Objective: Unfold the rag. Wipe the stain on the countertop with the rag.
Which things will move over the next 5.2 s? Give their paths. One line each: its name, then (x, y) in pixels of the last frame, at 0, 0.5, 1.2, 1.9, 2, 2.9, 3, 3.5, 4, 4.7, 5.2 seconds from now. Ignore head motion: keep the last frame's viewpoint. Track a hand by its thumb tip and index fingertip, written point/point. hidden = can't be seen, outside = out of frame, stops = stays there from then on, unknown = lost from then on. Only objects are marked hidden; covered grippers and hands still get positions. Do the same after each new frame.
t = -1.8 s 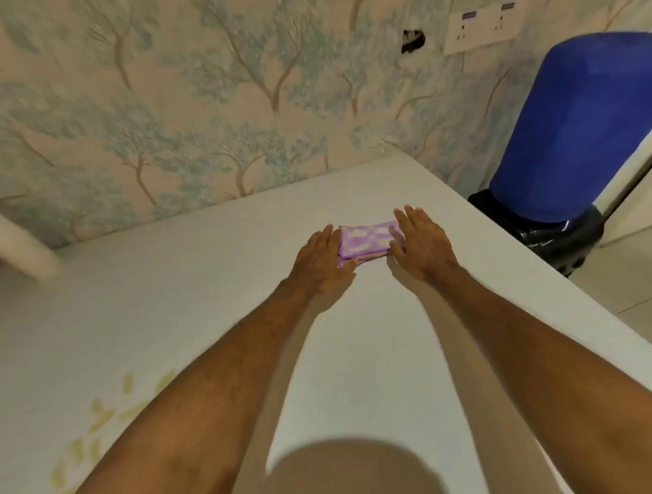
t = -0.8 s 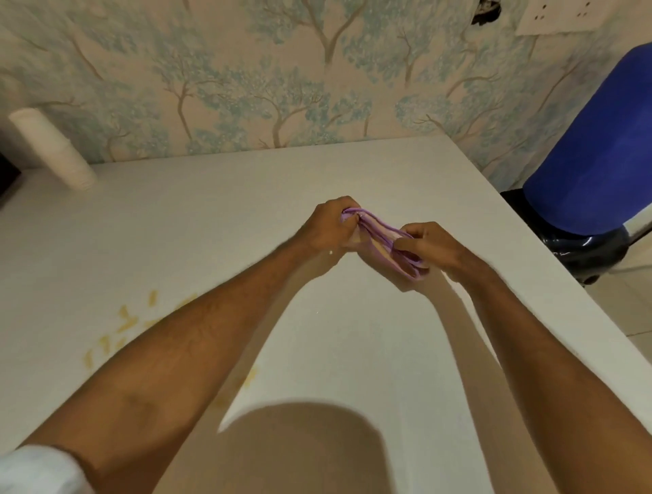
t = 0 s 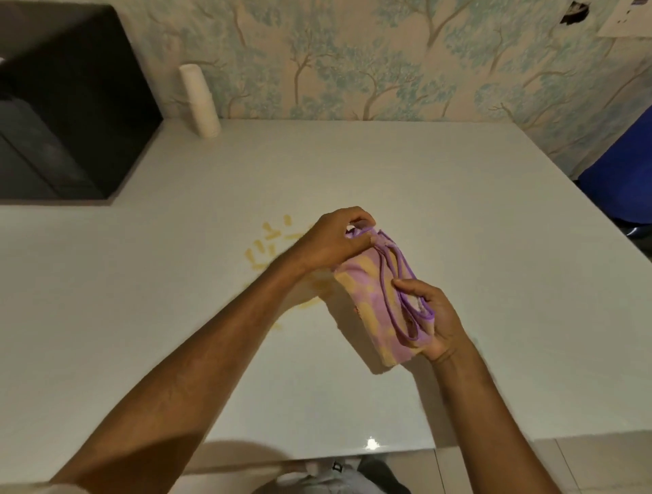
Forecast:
purple patterned rag: (385, 298) (343, 313) (378, 272) (382, 285) (403, 262) (380, 287) (323, 310) (467, 339) (294, 335) (297, 220) (342, 267)
left hand: (371, 238)/(374, 228) (231, 303)/(225, 284) (227, 304)/(213, 282) stops
right hand: (389, 289)/(367, 276) (327, 348)/(328, 306) (361, 285)/(370, 265) (380, 299)/(380, 277) (389, 275)/(395, 257) (356, 309)/(364, 283) (312, 335)/(317, 303) (452, 358)/(462, 334) (294, 361)/(288, 329) (281, 241)/(281, 221) (344, 288)/(338, 269)

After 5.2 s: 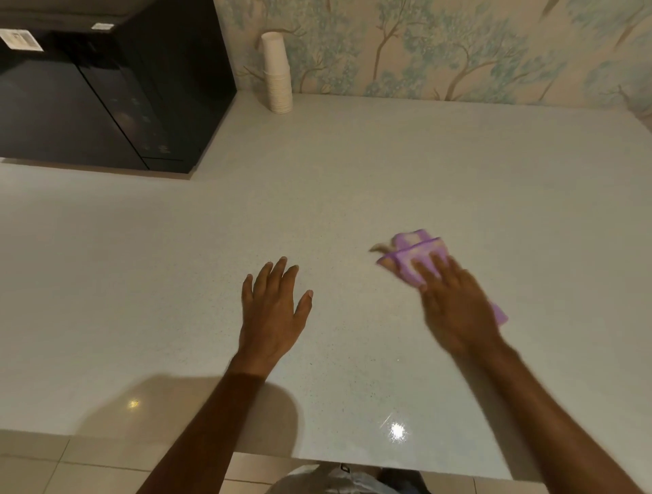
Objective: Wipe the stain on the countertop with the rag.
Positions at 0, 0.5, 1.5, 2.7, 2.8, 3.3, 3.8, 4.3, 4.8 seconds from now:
purple patterned rag: (428, 267) (398, 190) (337, 176) (516, 265) (561, 277) (372, 338) (539, 261) (475, 181) (269, 200)
right hand: (429, 289)/(420, 267) (376, 205)/(378, 186) (324, 195)/(322, 174) (515, 282)/(511, 269) (540, 287)/(547, 274) (372, 371)/(367, 334) (522, 273)/(526, 257) (450, 193)/(461, 176) (266, 224)/(255, 202)

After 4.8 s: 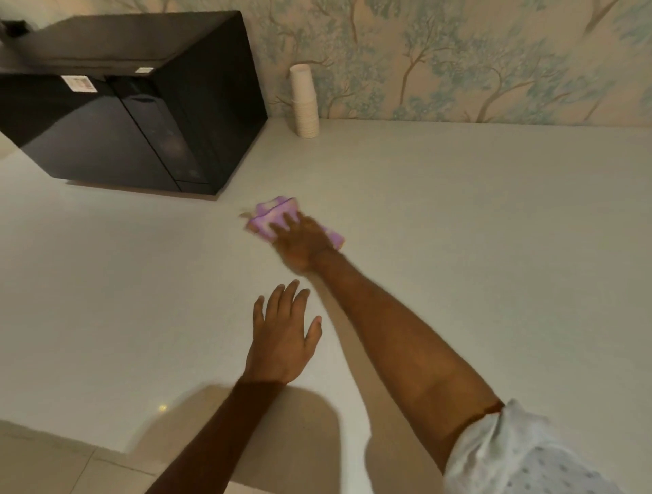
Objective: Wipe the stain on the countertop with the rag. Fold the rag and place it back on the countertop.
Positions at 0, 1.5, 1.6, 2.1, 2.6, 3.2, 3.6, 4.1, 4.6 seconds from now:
purple patterned rag: (286, 223) (411, 269) (409, 293) (418, 382) (440, 392) (562, 306) (641, 221) (649, 179) (630, 194)
left hand: (314, 318)/(302, 297) (260, 305)/(251, 287) (299, 301)/(291, 280) (429, 356)/(427, 324) (421, 353)/(420, 337) (515, 278)/(525, 274) (595, 204)/(594, 201) (618, 163)/(608, 164) (611, 186)/(606, 175)
right hand: (282, 247)/(274, 224) (396, 290)/(400, 269) (394, 315)/(396, 290) (441, 396)/(438, 365) (461, 407)/(481, 402) (608, 318)/(625, 308) outside outside outside

